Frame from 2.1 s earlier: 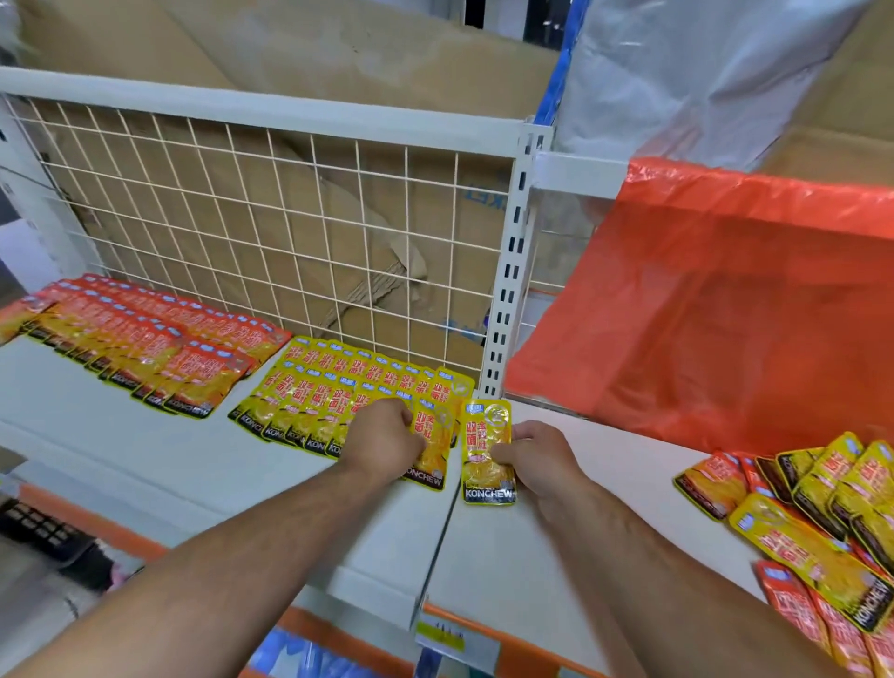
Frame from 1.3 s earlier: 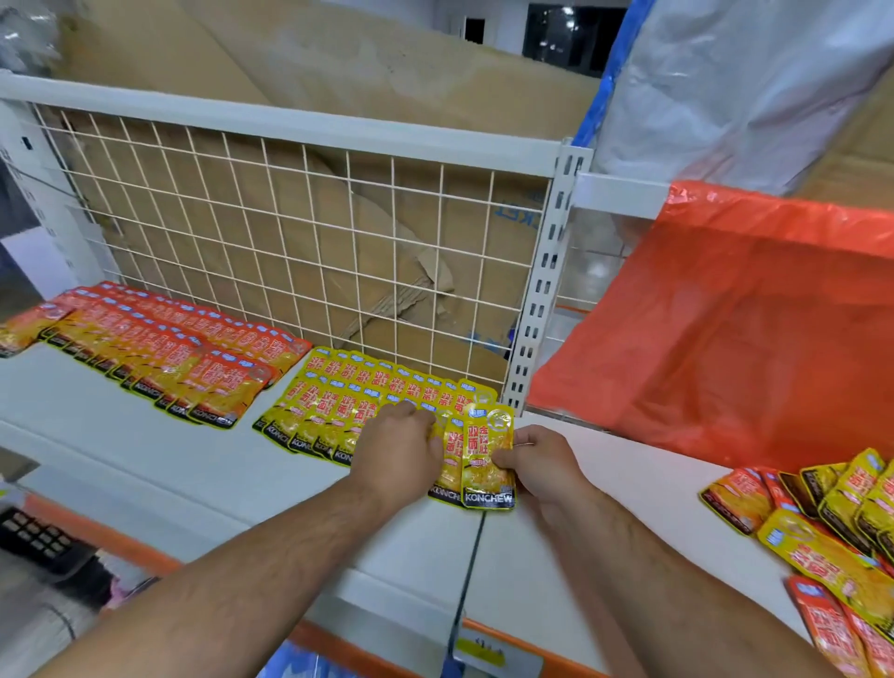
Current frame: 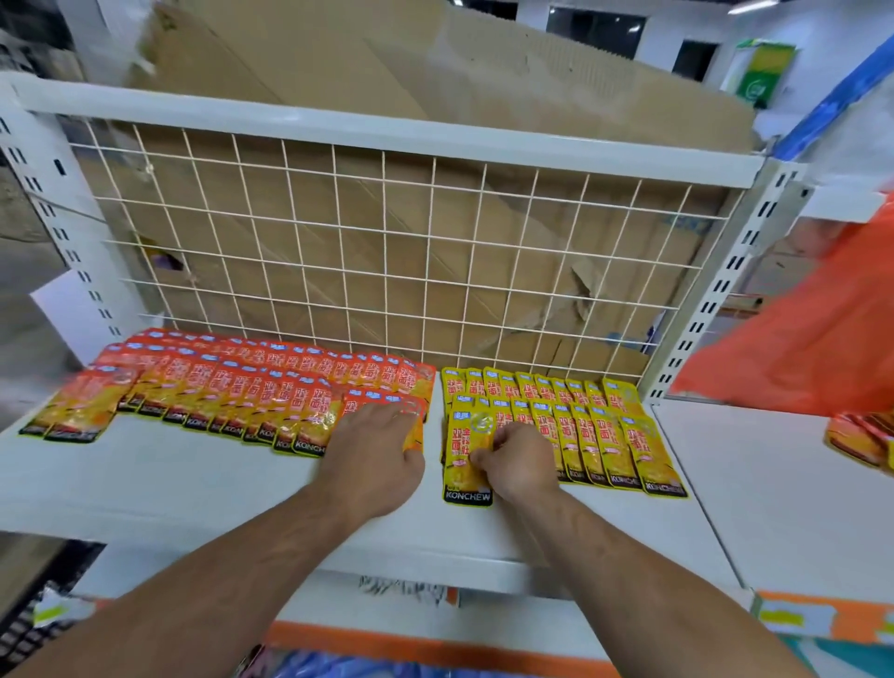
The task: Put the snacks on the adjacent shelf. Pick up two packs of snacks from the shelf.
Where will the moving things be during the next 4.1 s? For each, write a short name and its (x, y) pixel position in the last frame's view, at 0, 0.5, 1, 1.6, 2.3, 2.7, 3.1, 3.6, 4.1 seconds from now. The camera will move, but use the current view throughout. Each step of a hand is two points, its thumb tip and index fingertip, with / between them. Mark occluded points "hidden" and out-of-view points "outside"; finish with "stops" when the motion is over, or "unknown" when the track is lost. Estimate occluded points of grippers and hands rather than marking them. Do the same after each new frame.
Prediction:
left hand: (412, 447)/(412, 417) (414, 447)/(415, 416) (506, 466)/(505, 425) (856, 597)/(804, 522) outside outside outside outside outside
right hand: (473, 452)/(491, 452) (490, 447)/(495, 447) (530, 502)/(544, 468) (841, 612)/(850, 540) outside outside outside outside outside

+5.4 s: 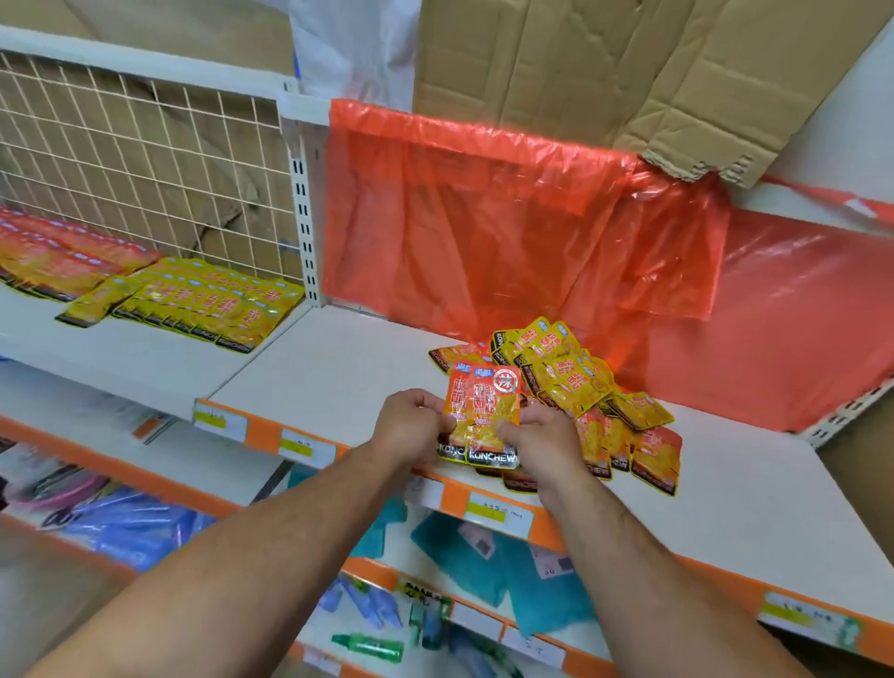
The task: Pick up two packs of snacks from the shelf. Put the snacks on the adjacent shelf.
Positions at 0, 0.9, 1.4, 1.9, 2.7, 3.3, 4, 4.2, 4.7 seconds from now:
red snack pack: (458, 412) (64, 344) outside outside outside outside outside stops
red snack pack: (494, 415) (119, 338) (18, 270) outside outside outside outside stops
left hand: (448, 426)/(445, 419) (64, 363)/(53, 353) outside outside outside outside outside outside outside
right hand: (493, 420)/(502, 420) (122, 353)/(146, 345) (30, 284)/(44, 277) outside outside outside outside outside outside

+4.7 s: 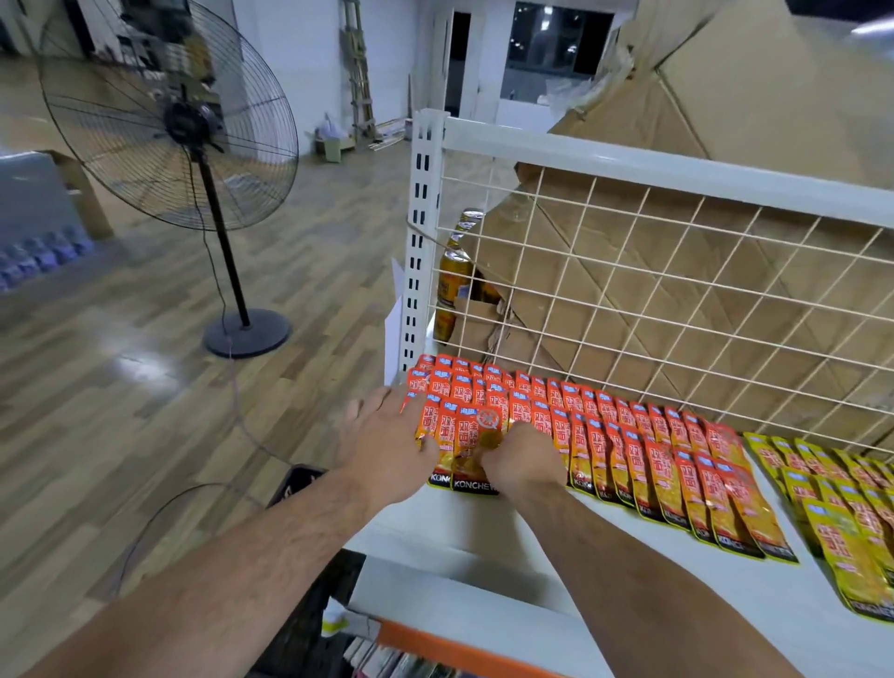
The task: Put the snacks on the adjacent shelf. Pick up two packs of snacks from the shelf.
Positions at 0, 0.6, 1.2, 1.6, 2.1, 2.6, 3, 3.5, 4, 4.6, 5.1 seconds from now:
left hand: (431, 429)/(424, 392) (535, 464)/(534, 419) outside outside outside outside outside outside outside outside outside
right hand: (486, 444)/(504, 450) (537, 479)/(562, 429) outside outside outside outside outside outside outside outside outside

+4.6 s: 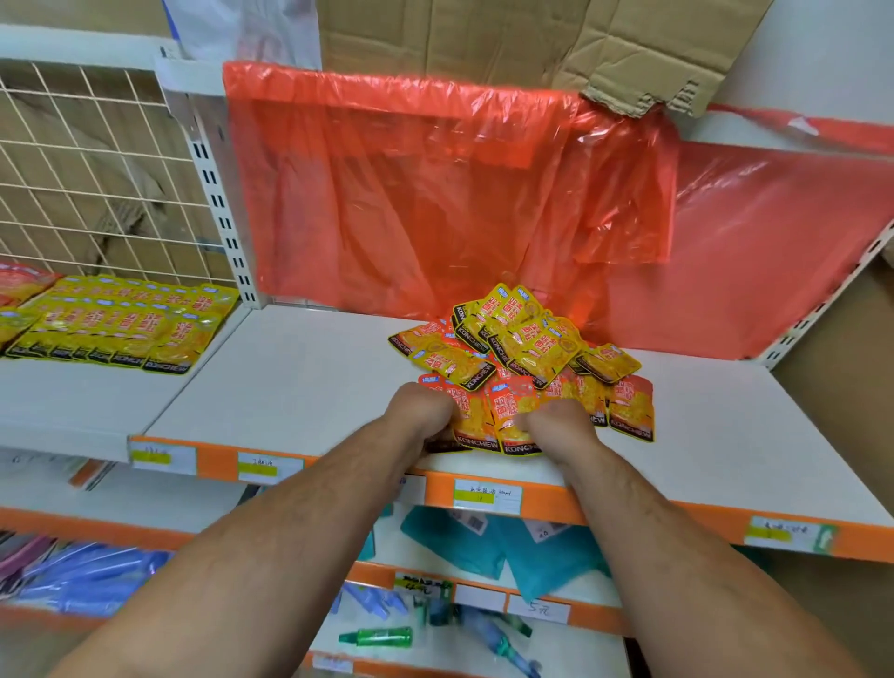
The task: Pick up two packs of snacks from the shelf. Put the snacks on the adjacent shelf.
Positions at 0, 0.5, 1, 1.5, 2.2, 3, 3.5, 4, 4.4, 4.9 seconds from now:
red snack pack: (471, 418) (430, 407) (202, 396) outside outside outside outside outside outside outside
red snack pack: (514, 415) (482, 400) (294, 382) outside outside outside outside outside outside outside
left hand: (450, 417)/(446, 417) (420, 413)/(417, 412) (231, 406)/(219, 404) outside outside outside outside outside outside outside
right hand: (513, 417)/(533, 420) (479, 403)/(490, 405) (303, 391)/(323, 385) (7, 383)/(31, 362) outside outside outside outside outside outside

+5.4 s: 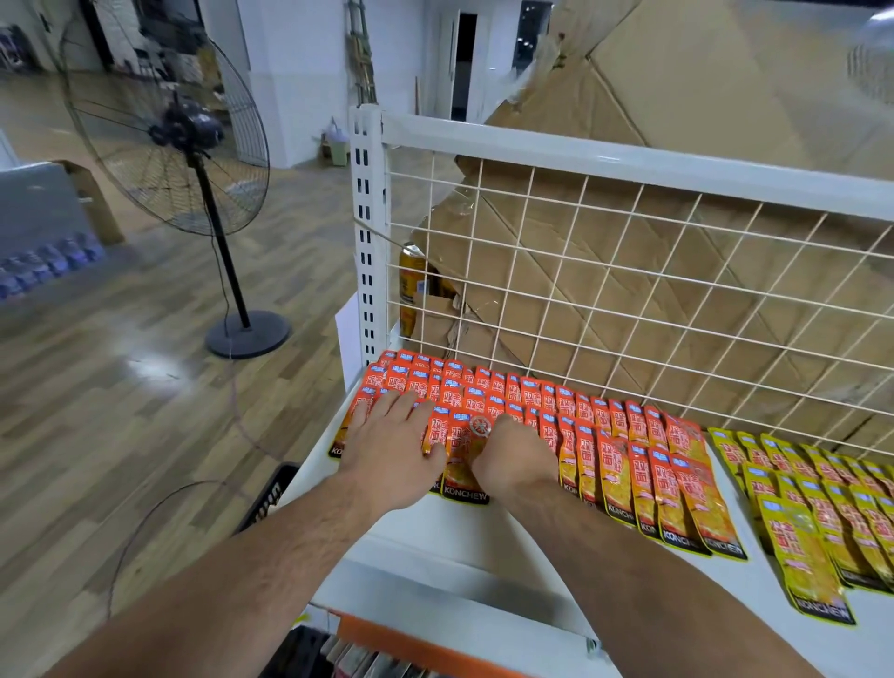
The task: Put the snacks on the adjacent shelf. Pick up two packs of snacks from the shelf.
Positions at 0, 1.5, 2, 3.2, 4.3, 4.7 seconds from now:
left hand: (444, 435)/(433, 394) outside outside outside outside outside
right hand: (485, 449)/(498, 431) outside outside outside outside outside

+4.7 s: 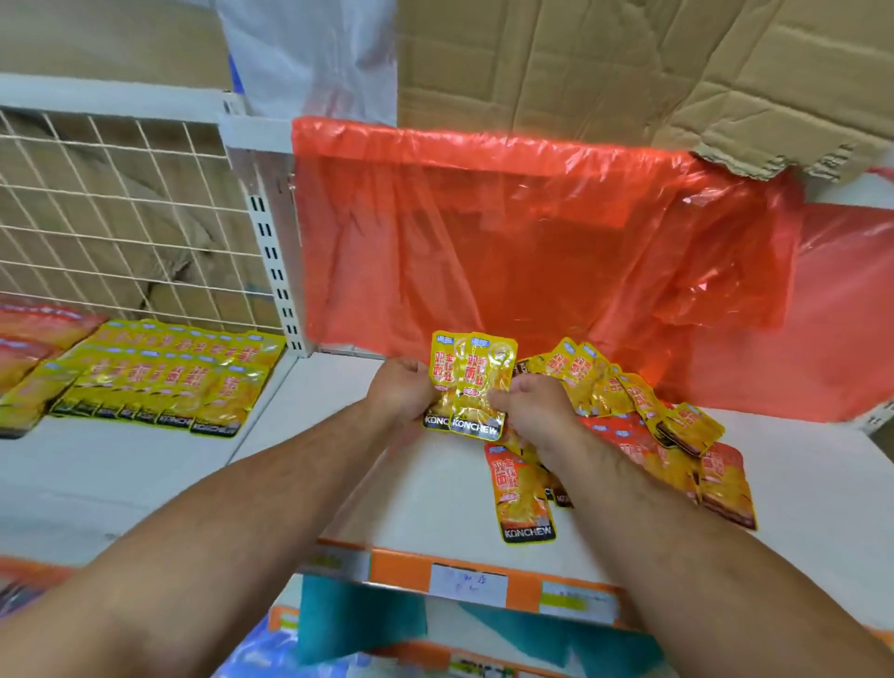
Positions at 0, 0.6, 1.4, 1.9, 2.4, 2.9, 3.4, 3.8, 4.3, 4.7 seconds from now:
yellow snack pack: (443, 380) (69, 453) outside outside outside outside stops
yellow snack pack: (483, 386) (230, 426) (113, 397) (102, 389) (99, 402) (82, 411) (81, 413) (85, 414) (68, 400) (68, 400)
left hand: (437, 393)/(437, 391) (113, 458)/(74, 466) outside outside outside outside outside/(5, 343) outside/(13, 345) (58, 423)/(107, 378) (145, 490)/(203, 430)
right hand: (487, 394)/(517, 402) (198, 446)/(215, 449) (79, 399)/(89, 397) (62, 390)/(60, 389) (52, 408)/(49, 407) (39, 411)/(32, 409) (24, 416)/(34, 422) (34, 401)/(58, 400) (57, 447)/(120, 400) (150, 513)/(225, 452)

